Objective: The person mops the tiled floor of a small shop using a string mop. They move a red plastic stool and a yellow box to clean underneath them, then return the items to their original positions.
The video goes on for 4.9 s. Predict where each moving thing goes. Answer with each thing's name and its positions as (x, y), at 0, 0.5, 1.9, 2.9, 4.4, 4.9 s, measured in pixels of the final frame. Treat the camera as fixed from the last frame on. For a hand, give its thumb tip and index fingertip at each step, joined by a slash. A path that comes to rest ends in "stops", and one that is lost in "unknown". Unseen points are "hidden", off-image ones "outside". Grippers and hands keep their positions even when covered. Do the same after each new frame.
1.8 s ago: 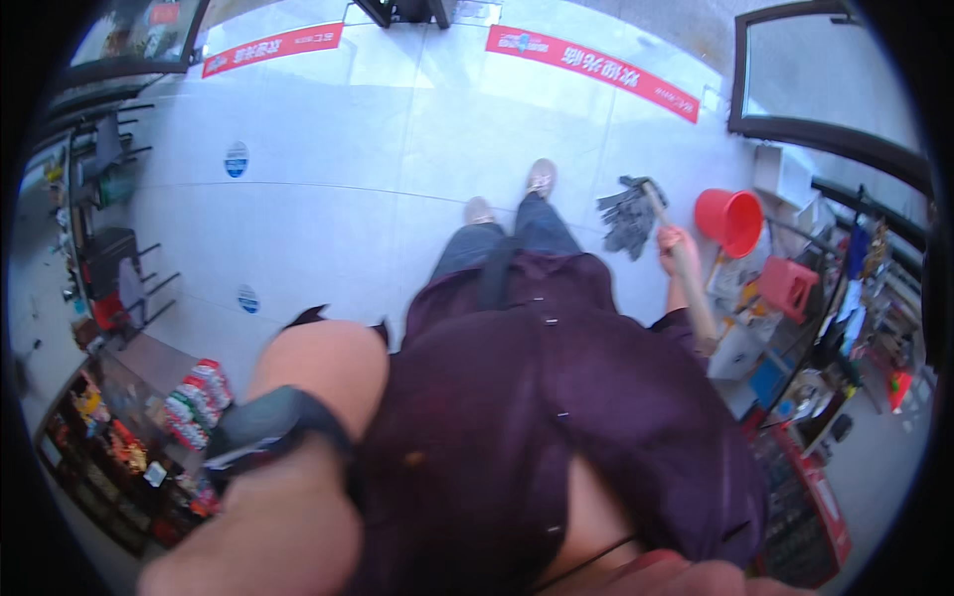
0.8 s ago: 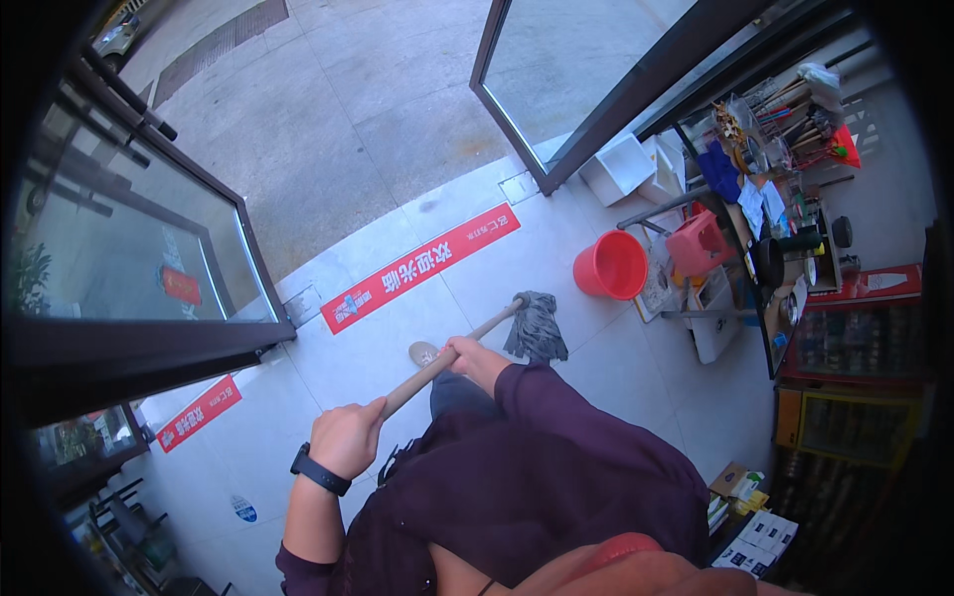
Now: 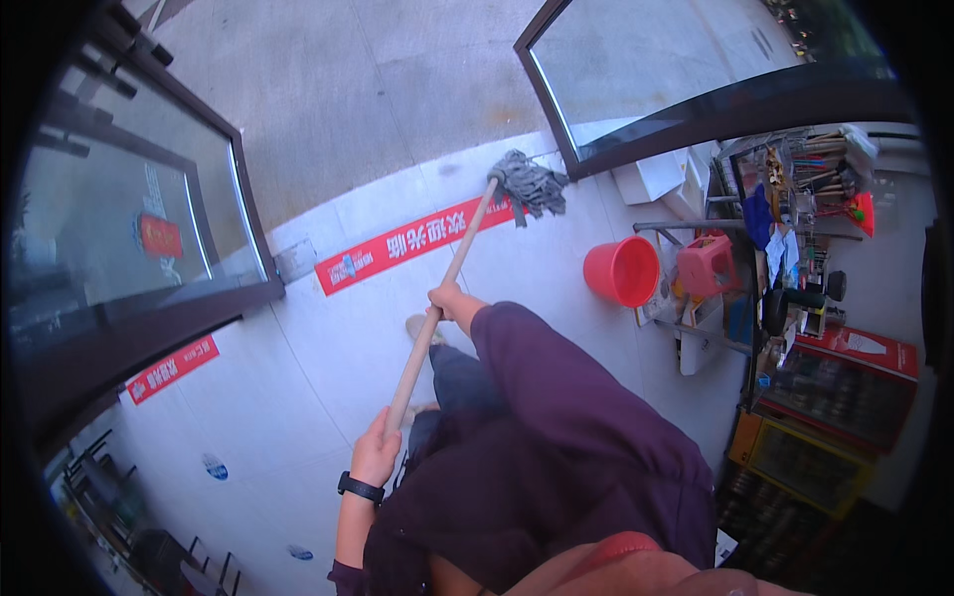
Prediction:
gray string mop with wooden handle: (465, 246) (364, 353) (195, 440) (258, 570) (240, 573) (191, 494)
left hand: (396, 432)/(386, 409) (379, 532)/(367, 514) (277, 538)/(261, 532) outside outside (279, 580)/(276, 575)
right hand: (430, 294)/(436, 290) (361, 385)/(369, 380) (227, 437)/(231, 435) (278, 548)/(282, 545) (288, 570)/(282, 569) (234, 494)/(231, 485)

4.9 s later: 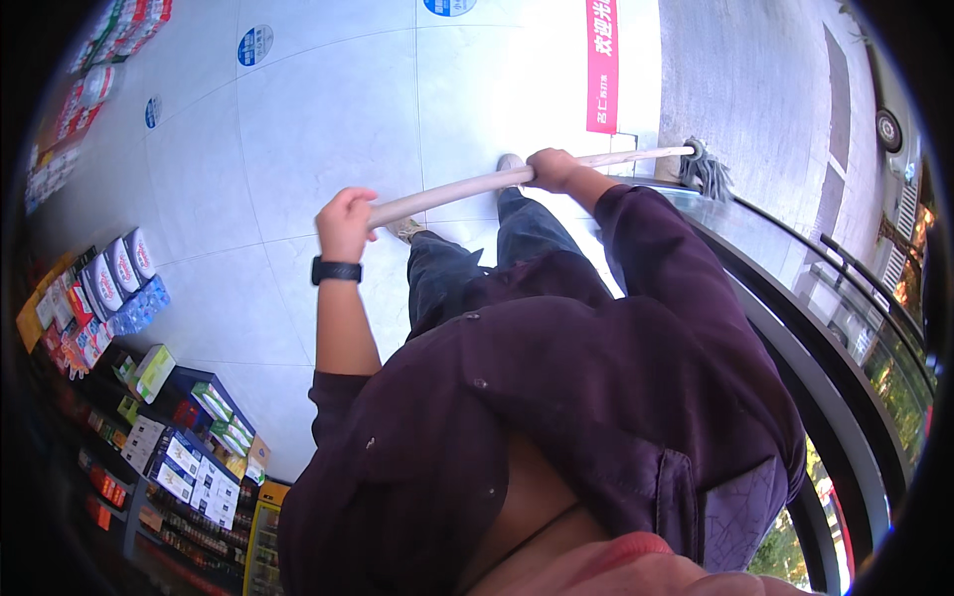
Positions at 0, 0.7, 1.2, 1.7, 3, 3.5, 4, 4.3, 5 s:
gray string mop with wooden handle: (589, 161) (224, 280) (342, 94) (653, 58) outside outside outside hidden hidden
left hand: (356, 205)/(367, 200) (194, 531)/(187, 516) (105, 335)/(112, 311) (471, 36)/(491, 39) unknown
right hand: (521, 187)/(528, 178) (250, 364)/(245, 351) (293, 194)/(300, 184) (595, 82)/(597, 83) (186, 86)/(188, 80) outside outside outside (165, 2)/(161, 3)

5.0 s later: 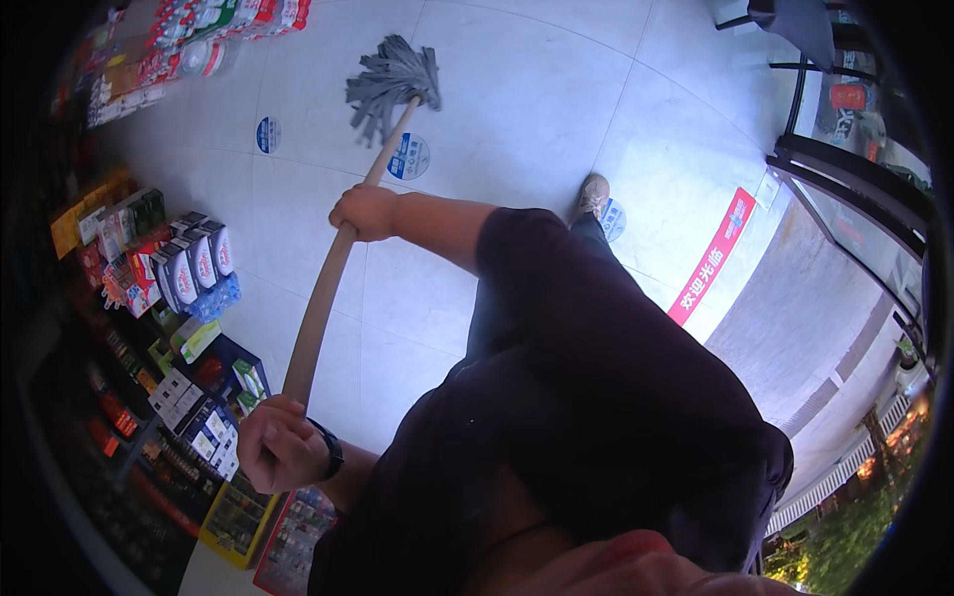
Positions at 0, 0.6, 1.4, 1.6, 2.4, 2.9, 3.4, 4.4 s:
gray string mop with wooden handle: (376, 171) (786, 196) (741, 193) (646, 115) (272, 51) outside outside hidden
left hand: (262, 426)/(253, 405) (834, 208)/(836, 214) (680, 39)/(701, 44) (371, 35)/(423, 32) (318, 128)/(302, 120) (264, 70)/(265, 72) (234, 22)/(233, 23) unknown
right hand: (353, 234)/(345, 227) (703, 172)/(713, 182) (653, 173)/(655, 168) (527, 131)/(540, 129) (519, 90)/(528, 91) (571, 6)/(580, 12) outside outside

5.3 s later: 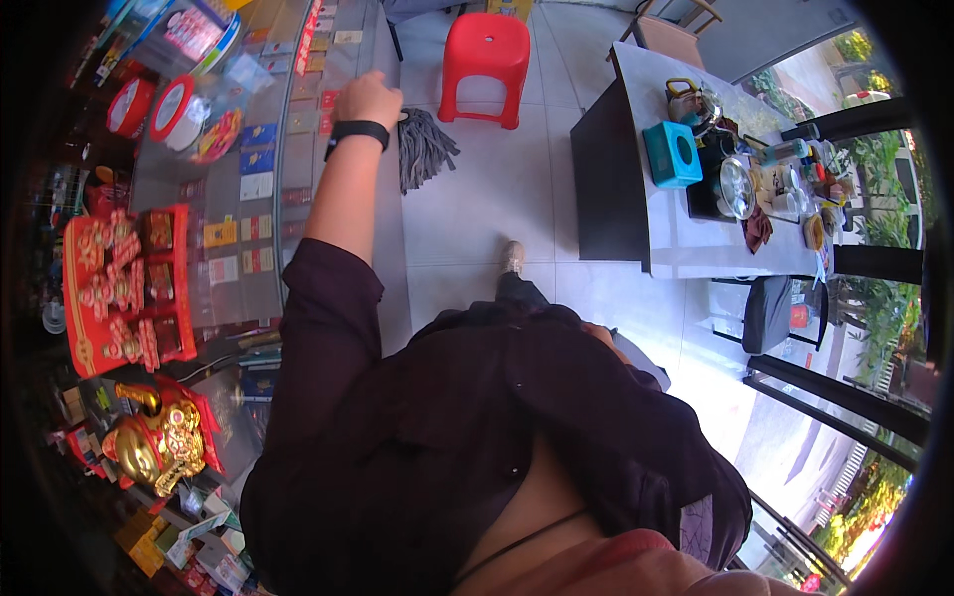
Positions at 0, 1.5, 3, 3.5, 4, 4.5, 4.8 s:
gray string mop with wooden handle: (405, 127) outside outside outside (468, 10) (460, 15) (449, 21)
red plastic stool: (484, 64) (484, 64) (497, 114) (506, 176) (517, 240) (540, 294) (530, 296)
left hand: (391, 90)/(380, 76) outside outside outside outside outside (372, 16)/(382, 9)
right hand: (575, 331)/(577, 332) (515, 84)/(518, 88) (488, 78)/(502, 61) (499, 141)/(523, 123) (520, 215)/(554, 204) (541, 263)/(577, 269) (537, 268)/(563, 279)

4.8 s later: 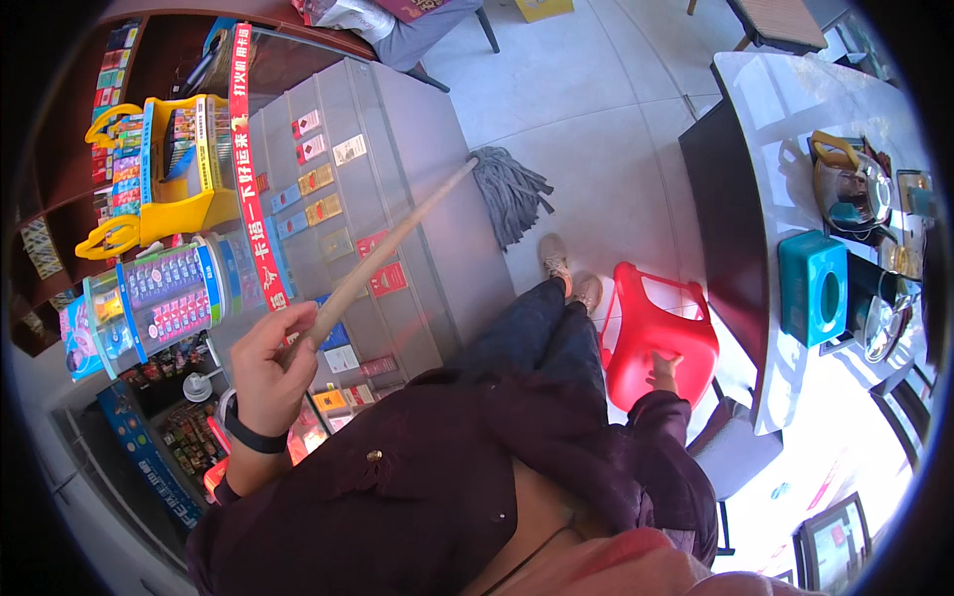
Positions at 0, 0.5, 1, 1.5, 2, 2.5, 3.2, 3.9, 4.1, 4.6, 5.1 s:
gray string mop with wooden handle: (416, 216) (383, 239) (374, 221) (430, 152) (444, 114) (445, 119) (448, 137) outside outside outside outside
red plastic stool: (657, 340) (666, 295) stops
left hand: (303, 344)/(306, 310) (310, 371)/(310, 341) (299, 373)/(294, 340) (399, 332)/(384, 311) (488, 212)/(463, 202) (485, 232)/(461, 217) (368, 349)/(362, 324) (300, 18)/(300, 4) outside outside outside
right hand: (653, 352)/(683, 355) (418, 272)/(397, 249) (409, 279)/(405, 274) (457, 229)/(450, 229) (472, 148)/(465, 149) (474, 154)/(470, 155) (455, 238)/(448, 230) (449, 62)/(447, 56) (444, 45)/(442, 39) outside outside

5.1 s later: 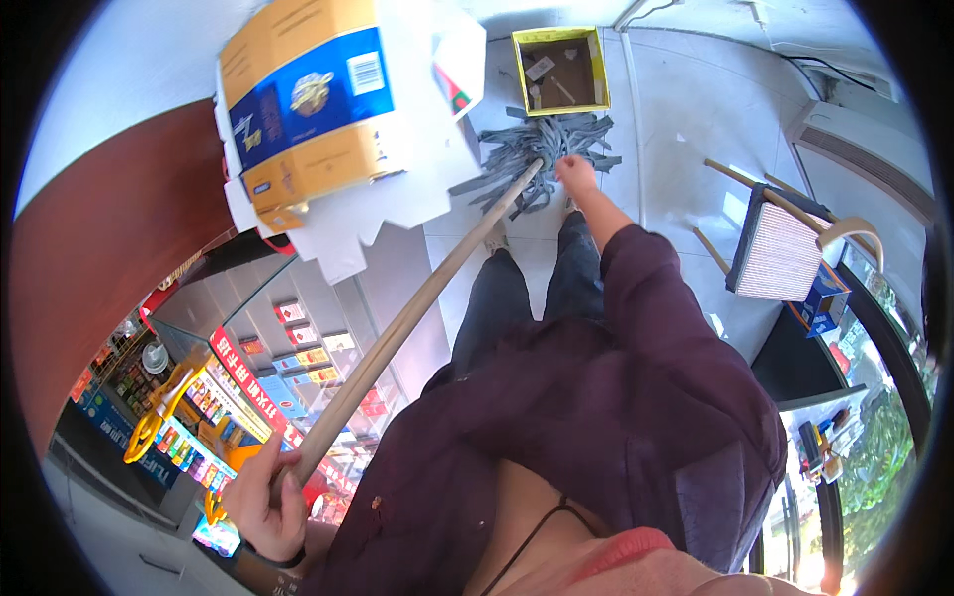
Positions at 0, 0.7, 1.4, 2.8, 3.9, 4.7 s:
gray string mop with wooden handle: (474, 238) (500, 203) (506, 198) (482, 288) (563, 233) (560, 300)
open yellow cardboard box: (562, 72) (570, 76) (699, 157) (713, 178) stops
left hand: (287, 478)/(272, 437) (231, 524)/(223, 504) (226, 516)/(191, 462) (461, 581)/(492, 586) (669, 548)/(656, 552) outside
right hand: (554, 163)/(557, 165) (585, 114)/(579, 121) (677, 190)/(674, 189) (460, 187)/(475, 180) (488, 169)/(510, 166) (504, 285)/(506, 278)

